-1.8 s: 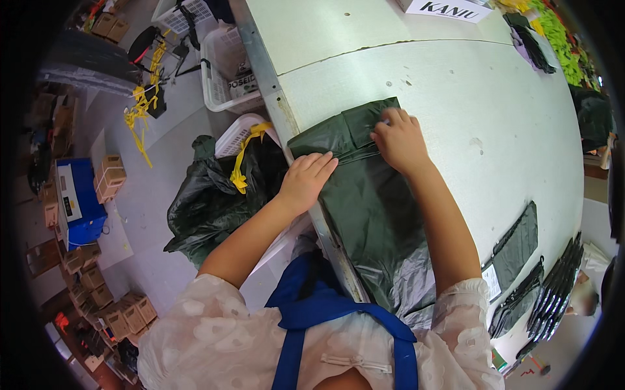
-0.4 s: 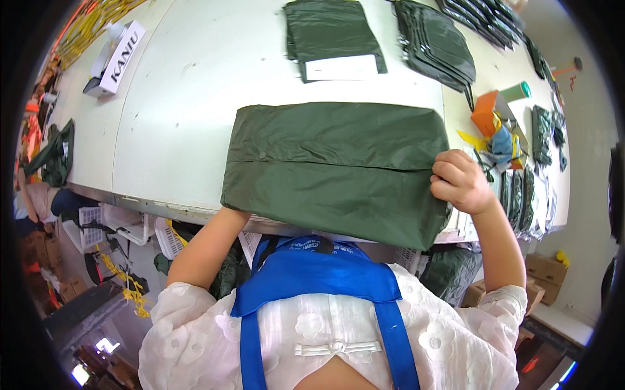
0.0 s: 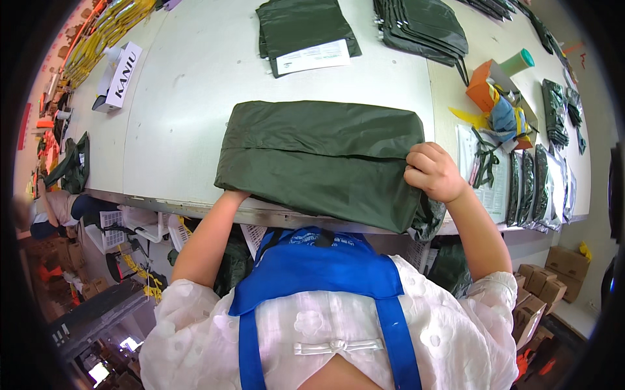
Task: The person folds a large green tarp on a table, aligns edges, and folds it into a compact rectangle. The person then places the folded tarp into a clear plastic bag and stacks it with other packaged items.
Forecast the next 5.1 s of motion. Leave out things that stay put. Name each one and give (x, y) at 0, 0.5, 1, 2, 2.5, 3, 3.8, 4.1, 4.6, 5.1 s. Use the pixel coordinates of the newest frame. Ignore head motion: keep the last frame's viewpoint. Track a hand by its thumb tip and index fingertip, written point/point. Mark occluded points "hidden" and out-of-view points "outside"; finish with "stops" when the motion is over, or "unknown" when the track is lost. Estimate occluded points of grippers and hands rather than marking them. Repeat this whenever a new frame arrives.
dark green tarp: (322, 161) (335, 184) (344, 188) (340, 186) (339, 183) (333, 181) (336, 172) stops
left hand: (266, 166)/(262, 143) (256, 179)/(247, 157) (262, 179)/(253, 157) (256, 208)/(256, 189) (257, 209)/(255, 190) (229, 174)/(227, 160) (264, 124)/(259, 124) (261, 135)/(256, 117) (288, 181)/(287, 153) (287, 193)/(287, 163)
right hand: (414, 180)/(416, 175) (421, 232)/(424, 228) (434, 238)/(437, 234) (425, 231)/(428, 229) (426, 230)/(429, 227) (415, 229)/(427, 222) (432, 158)/(445, 146) (432, 158)/(446, 147) (430, 158)/(446, 145) (420, 160)/(436, 144)

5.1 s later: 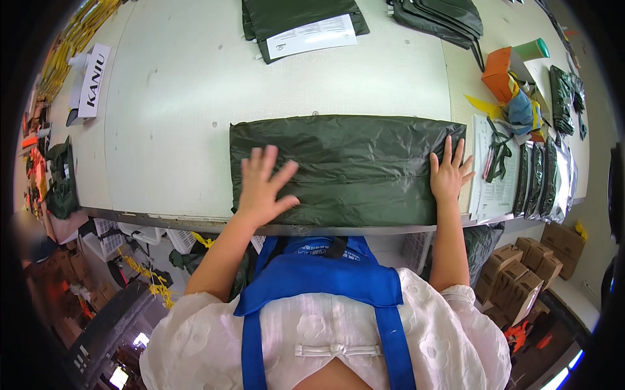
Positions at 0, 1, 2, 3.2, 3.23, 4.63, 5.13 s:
dark green tarp: (347, 171) (417, 168) (399, 140) (375, 155) (373, 158) (332, 224) (352, 184)
left hand: (291, 198)/(287, 166) (381, 182)/(358, 146) (325, 161)/(360, 173) (353, 194)/(358, 190) (354, 198)/(359, 194) (300, 197)/(310, 182) (278, 52)/(259, 50)
right hand: (434, 154)/(452, 138) (387, 166)/(379, 149) (429, 183)/(415, 178) (420, 177)/(414, 170) (419, 179)/(414, 170) (389, 247)/(378, 210) (399, 232)/(397, 198)

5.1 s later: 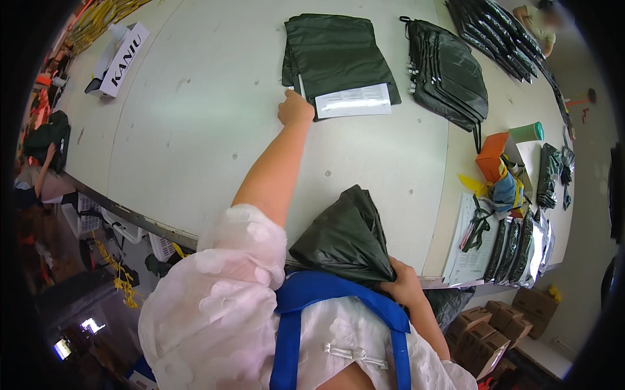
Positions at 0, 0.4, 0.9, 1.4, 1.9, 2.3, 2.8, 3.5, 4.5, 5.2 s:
dark green tarp: (347, 239) (392, 220) (381, 213) (397, 198) (371, 177) (364, 182) (327, 254) (351, 218) (368, 219) (381, 244)
green pouch with clear printed front: (340, 63) (338, 70) (294, 200) (284, 188) (284, 186) (288, 177) (288, 173) (314, 164) (340, 161) (382, 166)
left hand: (307, 104)/(291, 96) (320, 130)/(328, 116) (275, 263)/(284, 249) (295, 254)/(299, 236) (304, 250)/(304, 230) (289, 226)/(288, 208) (276, 201)/(278, 194) (299, 217)/(304, 209) (336, 227)/(327, 223) (325, 240)/(325, 217)
right hand: (381, 285)/(383, 257) (407, 267)/(411, 242) (393, 249)/(399, 231) (396, 233)/(386, 217) (375, 207)/(366, 203) (372, 219)/(367, 207) (376, 278)/(366, 257) (375, 246)/(381, 221) (379, 241)/(383, 225) (391, 244)/(387, 234)

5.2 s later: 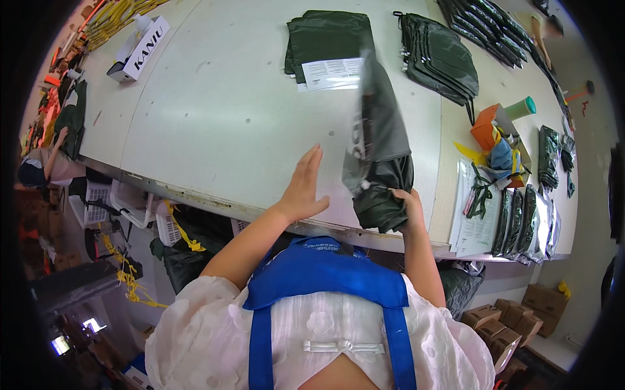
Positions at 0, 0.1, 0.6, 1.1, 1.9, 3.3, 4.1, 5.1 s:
dark green tarp: (383, 193) (383, 204) (388, 210) (403, 248) (380, 191) (351, 197) (349, 208) (349, 202)
green pouch with clear printed front: (379, 122) (381, 114) (399, 113) (435, 142) (383, 132) (350, 144) (349, 153) (346, 149)
left hand: (328, 185)/(328, 151) (336, 181)/(328, 139) (335, 151)/(337, 135) (358, 188)/(362, 185) (344, 169)/(355, 169) (331, 194)/(332, 173) (330, 201)/(319, 166) (336, 202)/(316, 170)
right hand: (393, 191)/(388, 184) (395, 190)/(388, 186) (386, 197)/(380, 191) (409, 201)/(398, 195) (387, 180)/(385, 174) (359, 172)/(358, 157) (335, 173)/(340, 151) (358, 180)/(360, 161)

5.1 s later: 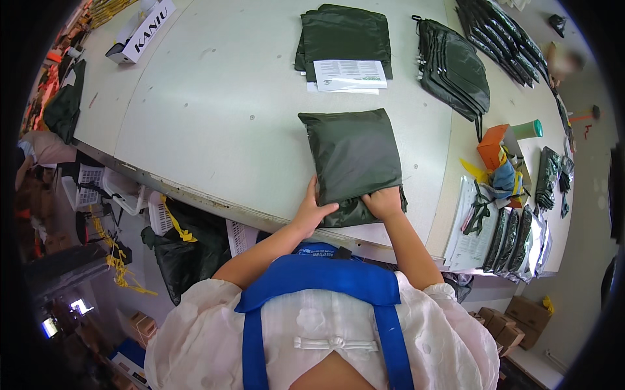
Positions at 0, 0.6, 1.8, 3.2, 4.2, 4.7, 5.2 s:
dark green tarp: (352, 212) (314, 201) (351, 195) (350, 202) (348, 204) (350, 196) (352, 186)
green pouch with clear printed front: (353, 156) (352, 172) (365, 210) (365, 218) (368, 212) (364, 208) (360, 208)
left hand: (339, 211)/(320, 175) (316, 164)/(320, 132) (334, 186)/(333, 181) (352, 197)/(351, 192) (344, 164)/(341, 162) (345, 171)/(343, 171) (332, 180)/(334, 177)
right hand: (362, 189)/(366, 169) (370, 177)/(378, 154) (360, 174)/(360, 156) (377, 178)/(376, 163) (362, 175)/(361, 165) (353, 162)/(356, 148) (354, 164)/(353, 152)

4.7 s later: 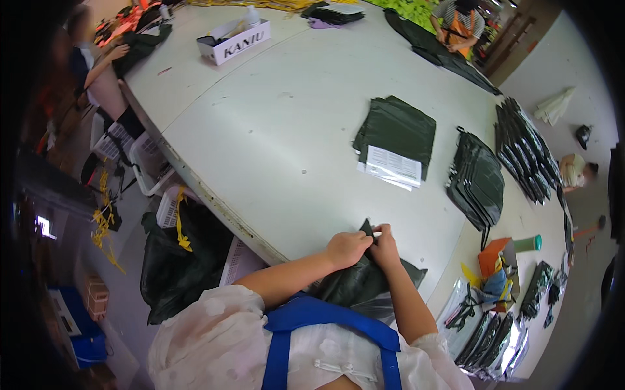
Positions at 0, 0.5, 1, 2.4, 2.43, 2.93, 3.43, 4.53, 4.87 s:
dark green tarp: (362, 267) (366, 259) (370, 252) (368, 250) (368, 250) (369, 245) hidden hidden hidden
green pouch with clear printed front: (369, 281) (366, 281) (386, 277) (384, 271) (384, 271) (382, 265) (378, 266) (383, 269) (383, 270)
left hand: (365, 245)/(363, 244) (353, 249)/(354, 247) (338, 262)/(337, 258) (338, 268)/(334, 265) (338, 267)/(334, 264) (340, 268)/(342, 254) (337, 276)/(341, 262) (374, 252)/(371, 249) (366, 256)/(365, 250)
right hand: (372, 241)/(379, 229) (372, 243)/(374, 232) (342, 283)/(354, 261) (344, 280)/(345, 260) (343, 280)/(345, 259) (343, 272)/(351, 259) (335, 274)/(346, 253) (359, 264)/(371, 242) (357, 290)/(360, 283)

